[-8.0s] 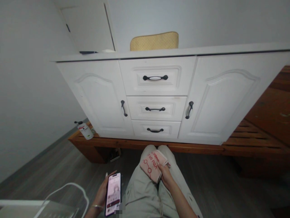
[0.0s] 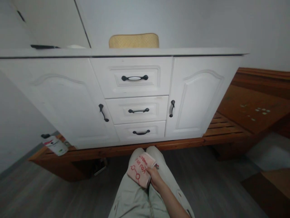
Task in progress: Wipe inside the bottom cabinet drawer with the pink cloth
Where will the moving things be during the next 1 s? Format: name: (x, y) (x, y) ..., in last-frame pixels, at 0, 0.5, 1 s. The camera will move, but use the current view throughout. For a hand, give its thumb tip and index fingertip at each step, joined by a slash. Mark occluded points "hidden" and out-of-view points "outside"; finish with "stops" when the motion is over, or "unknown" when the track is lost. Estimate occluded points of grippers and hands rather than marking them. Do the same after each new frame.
left hand: (154, 160)/(150, 155) (150, 172)/(151, 165) unknown
right hand: (145, 167)/(144, 161) (146, 171)/(146, 162) (150, 161)/(147, 160)

